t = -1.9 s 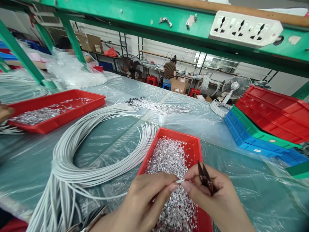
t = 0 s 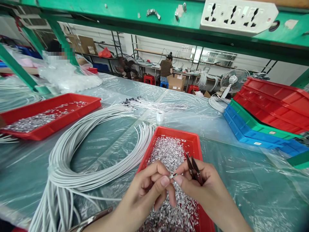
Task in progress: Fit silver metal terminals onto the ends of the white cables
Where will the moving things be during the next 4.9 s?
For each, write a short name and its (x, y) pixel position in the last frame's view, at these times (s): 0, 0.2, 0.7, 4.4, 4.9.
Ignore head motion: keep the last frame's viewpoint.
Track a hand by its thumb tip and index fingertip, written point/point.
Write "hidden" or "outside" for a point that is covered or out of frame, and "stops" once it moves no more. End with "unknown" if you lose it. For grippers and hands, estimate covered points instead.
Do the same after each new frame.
dark metal thread snips: (195, 171) (194, 171) (197, 162) hidden hidden
single white cable: (102, 198) (102, 199) (92, 205) hidden hidden
coiled bundle of white cables: (61, 174) (61, 174) (61, 174) (74, 176) (76, 175)
left hand: (169, 173)/(167, 187) (168, 174)/(167, 188) (164, 181)/(165, 192) outside outside
right hand: (176, 178)/(177, 180) (175, 178)/(177, 180) (181, 160)/(183, 169) unknown

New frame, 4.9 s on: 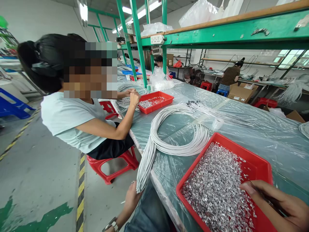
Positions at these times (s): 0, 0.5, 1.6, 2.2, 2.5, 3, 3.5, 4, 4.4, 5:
dark metal thread snips: hidden hidden (289, 203) (280, 197) (275, 192) (284, 191) (265, 180) (256, 179) (254, 179) (306, 216)
single white cable: hidden hidden (179, 148) (181, 150) (185, 156) (196, 156) (193, 156) (192, 156) (191, 156) (195, 155)
left hand: (143, 183)/(142, 181) (140, 185)/(132, 171) (196, 148)/(194, 145) (213, 140)/(209, 144) (240, 150)/(236, 161) (260, 170)/(248, 186) (258, 176)/(253, 191) (250, 178)/(261, 179) (243, 184)/(251, 181) (248, 181)/(254, 178)

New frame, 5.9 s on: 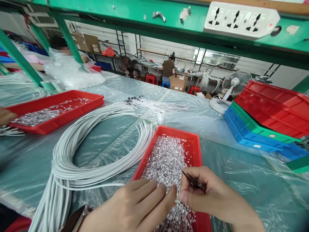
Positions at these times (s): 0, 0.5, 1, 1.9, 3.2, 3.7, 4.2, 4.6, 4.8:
dark metal thread snips: (194, 182) (190, 182) (190, 177) (191, 193) (204, 177) (210, 171) (205, 179) (210, 183) (204, 182)
single white cable: (100, 186) (98, 187) (95, 193) (90, 201) (80, 203) hidden hidden hidden hidden
left hand: (163, 212)/(175, 195) (156, 219)/(170, 200) unknown
right hand: (179, 202)/(189, 198) (173, 214)/(181, 201) (169, 186)/(177, 189) (176, 180)/(170, 187) (182, 169)/(188, 180) (193, 160)/(207, 179) (186, 171)/(198, 188) (189, 178)/(206, 191) (186, 177)/(201, 189)

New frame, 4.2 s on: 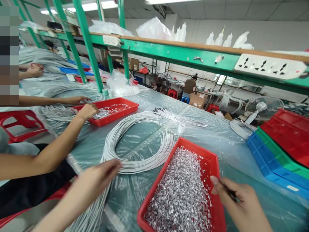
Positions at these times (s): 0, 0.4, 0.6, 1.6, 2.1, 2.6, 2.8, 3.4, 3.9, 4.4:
dark metal thread snips: (229, 191) (234, 197) (228, 195) (220, 191) (213, 177) (212, 184) (213, 185) (208, 182) (207, 185) (207, 189)
single white cable: hidden hidden (144, 163) (142, 165) (138, 174) (144, 177) (144, 178) (147, 177) (148, 176) (145, 177)
right hand: (212, 180)/(221, 199) (214, 187)/(229, 204) (211, 185)/(224, 202) (201, 181)/(216, 199) (214, 173)/(200, 169) (209, 184)/(196, 178) (210, 184)/(196, 176) (208, 186)/(193, 178) (206, 187)/(192, 179) (203, 191)/(189, 181)

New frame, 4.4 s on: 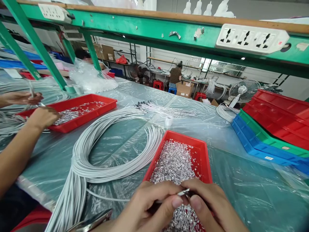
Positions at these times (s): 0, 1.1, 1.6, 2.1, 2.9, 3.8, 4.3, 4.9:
dark metal thread snips: (192, 194) (195, 196) (190, 198) (189, 169) (209, 185) (208, 181) (206, 176) (205, 175)
single white cable: (108, 199) (113, 195) (111, 194) (113, 195) (116, 197) (121, 195) (116, 194) (117, 194)
left hand: (176, 199)/(180, 213) (167, 196)/(182, 191) (172, 200)/(179, 199) unknown
right hand: (188, 197)/(171, 187) (179, 204)/(173, 177) (174, 208)/(168, 183) (187, 174)/(180, 163) (186, 195)/(192, 197) (186, 198)/(194, 192) (188, 193)/(195, 189) (187, 192)/(195, 188)

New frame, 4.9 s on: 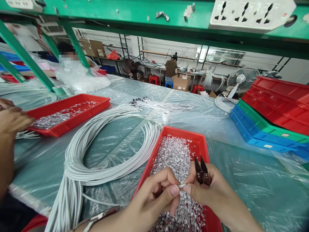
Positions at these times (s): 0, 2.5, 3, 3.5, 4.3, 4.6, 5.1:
dark metal thread snips: (202, 172) (225, 156) (235, 160) (250, 166) (231, 162) (214, 165) (203, 178)
single white cable: hidden hidden hidden hidden (128, 163) (103, 188) (101, 189)
right hand: (183, 192)/(191, 187) (205, 153)/(204, 155) unknown

